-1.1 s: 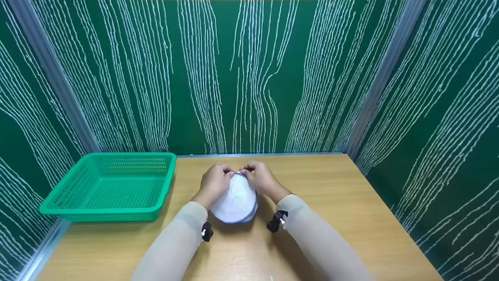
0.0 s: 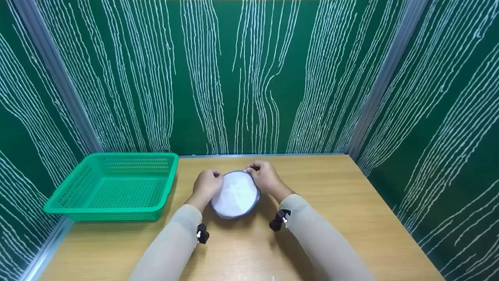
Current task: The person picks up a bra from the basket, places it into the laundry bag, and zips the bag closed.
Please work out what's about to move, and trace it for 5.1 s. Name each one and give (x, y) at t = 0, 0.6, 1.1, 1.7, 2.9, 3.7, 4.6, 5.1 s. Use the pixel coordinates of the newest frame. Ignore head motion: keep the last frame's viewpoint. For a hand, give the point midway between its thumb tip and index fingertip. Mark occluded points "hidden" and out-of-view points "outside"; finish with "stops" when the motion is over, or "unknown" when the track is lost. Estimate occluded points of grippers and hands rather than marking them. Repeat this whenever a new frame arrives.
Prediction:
left hand: (232, 175) (247, 171) (243, 172) (237, 173) (226, 176) (238, 170) (245, 173) (238, 173)

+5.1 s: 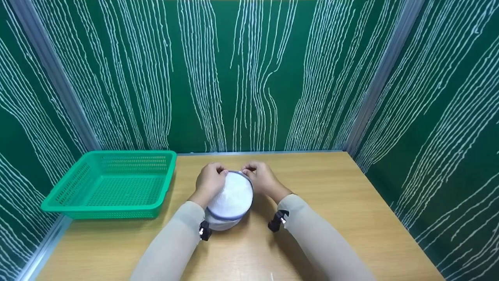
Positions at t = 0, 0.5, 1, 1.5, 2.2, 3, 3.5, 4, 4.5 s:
left hand: (236, 170) (230, 171) (231, 172) (240, 168) (241, 170) (234, 169) (227, 170) stops

